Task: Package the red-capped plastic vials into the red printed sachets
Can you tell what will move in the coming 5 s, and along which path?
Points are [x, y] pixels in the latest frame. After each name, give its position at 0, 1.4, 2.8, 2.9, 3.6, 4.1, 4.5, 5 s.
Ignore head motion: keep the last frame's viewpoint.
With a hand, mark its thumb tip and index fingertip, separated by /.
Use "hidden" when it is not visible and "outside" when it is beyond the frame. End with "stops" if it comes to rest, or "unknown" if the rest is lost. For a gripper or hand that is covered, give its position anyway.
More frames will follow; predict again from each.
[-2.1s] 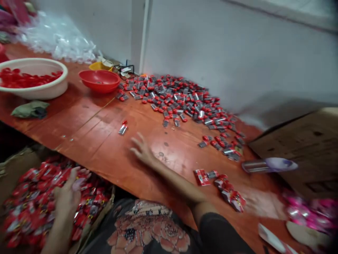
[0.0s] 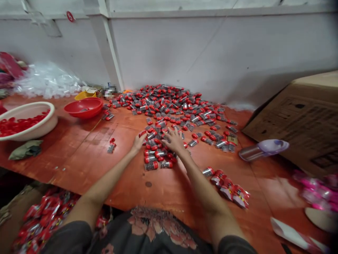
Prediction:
bunch of red-capped vials: [157, 148] [162, 143] stops
red-capped vial 1: hidden [167, 173] [159, 178] stops
right hand: [162, 140]/[162, 133] [160, 177]/[163, 171] [159, 184]/[159, 171] [158, 185]/[157, 172] [160, 183]/[160, 171] [160, 184]/[158, 173] [160, 184]/[160, 174] [159, 186]/[160, 171]

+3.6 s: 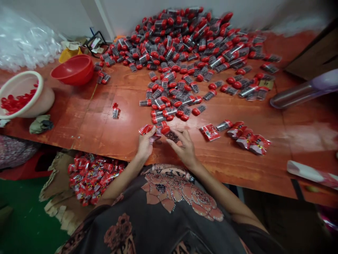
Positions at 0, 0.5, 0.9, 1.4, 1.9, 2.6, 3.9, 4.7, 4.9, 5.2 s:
red printed sachet 1: hidden hidden [159, 130] [161, 129] [172, 136] hidden hidden hidden hidden hidden
red-capped vial 2: hidden hidden hidden hidden [160, 126] [159, 126] [167, 134] stops
left hand: [156, 127]/[155, 128] [160, 128]/[157, 127] [167, 136]/[162, 130] [166, 135]/[162, 129] [157, 132]/[156, 129] [147, 131]/[146, 132] [155, 128]/[152, 128] [153, 126]/[152, 127] [152, 126]/[151, 127] [154, 127]/[154, 128]
right hand: [169, 139]/[169, 127] [169, 140]/[166, 130] [170, 140]/[169, 131] [169, 142]/[169, 129] [175, 141]/[175, 137] [157, 131]/[157, 128] [168, 138]/[165, 125] stops

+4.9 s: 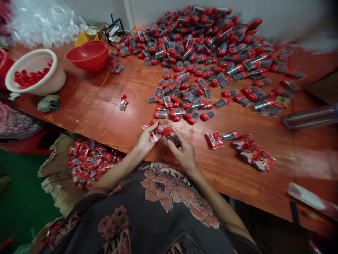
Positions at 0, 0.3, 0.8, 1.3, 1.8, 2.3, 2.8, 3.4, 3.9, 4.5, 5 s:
stack of red printed sachets: [152, 128] [153, 129] [153, 127] [155, 129] [156, 130] [160, 133] [154, 131] [141, 126] [148, 127] [151, 129] [153, 129]
red printed sachet 2: hidden hidden [161, 128] [163, 131] [167, 132] [173, 137] [190, 134] stops
red-capped vial 3: hidden hidden hidden hidden [161, 114] [161, 114] [161, 114] [159, 121] [167, 132] [169, 134] [174, 133]
left hand: [158, 122]/[157, 123] [161, 125]/[160, 126] [168, 133]/[164, 128] [169, 135]/[164, 126] [170, 137]/[165, 132] [172, 139]/[169, 136] [164, 132]/[160, 130] [148, 125]/[144, 122] [155, 122]/[152, 124] [156, 120]/[154, 124] [159, 123]/[158, 124]
right hand: [170, 141]/[171, 126] [171, 138]/[172, 126] [170, 140]/[170, 128] [169, 141]/[170, 130] [170, 142]/[171, 129] [174, 143]/[174, 138] [168, 137]/[168, 128] [159, 122]/[157, 120] [166, 137]/[167, 126] [168, 139]/[170, 127] [172, 136]/[174, 126]

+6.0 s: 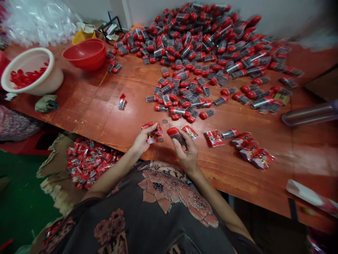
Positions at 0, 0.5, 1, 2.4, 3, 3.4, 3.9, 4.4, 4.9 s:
stack of red printed sachets: [152, 129] [152, 131] [152, 131] [152, 131] [152, 132] [155, 134] [158, 136] [156, 133] [155, 131]
left hand: [157, 124]/[156, 126] [158, 130]/[158, 127] [160, 129]/[161, 129] [161, 130]/[160, 130] [161, 131]/[160, 131] [165, 134]/[161, 136] [167, 134]/[166, 134] [164, 130]/[163, 130] [166, 130]/[163, 129]
right hand: [175, 142]/[177, 129] [174, 139]/[175, 128] [176, 138]/[176, 128] [177, 140]/[178, 130] [178, 140]/[180, 129] [172, 141]/[170, 140] [175, 139]/[174, 139] [179, 143]/[184, 130] [177, 143]/[177, 132]

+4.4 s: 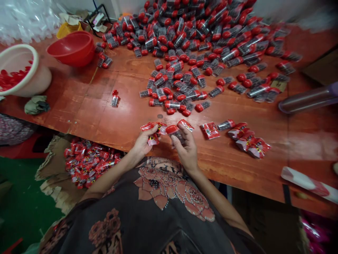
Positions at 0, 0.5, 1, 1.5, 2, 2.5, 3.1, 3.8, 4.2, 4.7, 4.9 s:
stack of red printed sachets: [151, 130] [148, 128] [152, 127] [154, 127] [149, 131] [152, 128] [142, 123] stops
red printed sachet 3: hidden [160, 128] [162, 131] [165, 128] [171, 135] [171, 137] stops
red-capped vial 4: hidden hidden hidden hidden hidden hidden [169, 107] [162, 126] [161, 129] stops
left hand: [158, 126]/[157, 126] [159, 126]/[156, 125] [167, 139]/[162, 125] [165, 130]/[162, 126] [158, 129]/[156, 126] [162, 128]/[159, 126] [148, 118]/[145, 118] [151, 119]/[148, 118] [150, 118]/[146, 117] [155, 122]/[151, 117] [157, 124]/[152, 120]
right hand: [174, 138]/[178, 125] [171, 138]/[171, 127] [168, 141]/[170, 128] [168, 139]/[170, 126] [175, 142]/[175, 138] [164, 132]/[163, 125] [174, 107]/[171, 103] [168, 129]/[164, 121] [166, 132]/[163, 124] stops

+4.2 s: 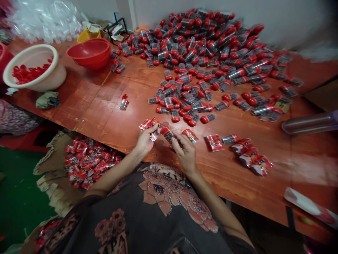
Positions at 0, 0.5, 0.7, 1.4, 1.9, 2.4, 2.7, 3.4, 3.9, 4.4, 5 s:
stack of red printed sachets: [150, 127] [152, 128] [152, 127] [153, 128] [154, 129] [156, 130] [160, 132] [155, 136] [151, 129] [148, 128] [153, 130]
red printed sachet 4: hidden hidden hidden hidden [161, 131] [164, 129] [168, 133] [181, 142] [181, 143] [180, 144] hidden
red-capped vial 5: [175, 115] [175, 115] [175, 115] [175, 115] [175, 115] [175, 115] [175, 115] [175, 115] [175, 115] [168, 122] [172, 129]
left hand: [158, 124]/[155, 123] [164, 128]/[160, 123] [166, 131]/[161, 126] [165, 129]/[160, 126] [168, 134]/[163, 132] [171, 138]/[168, 133] [174, 141]/[170, 136] [162, 135]/[162, 131] [161, 128]/[157, 126] [155, 123]/[153, 126] [163, 129]/[159, 128]
right hand: [174, 140]/[171, 131] [174, 139]/[172, 132] [175, 141]/[171, 133] [177, 142]/[173, 135] [177, 141]/[174, 134] [175, 143]/[174, 133] [176, 143]/[175, 132] [185, 144]/[187, 140] [166, 129]/[161, 123] [168, 124]/[165, 122] [165, 131]/[167, 123]

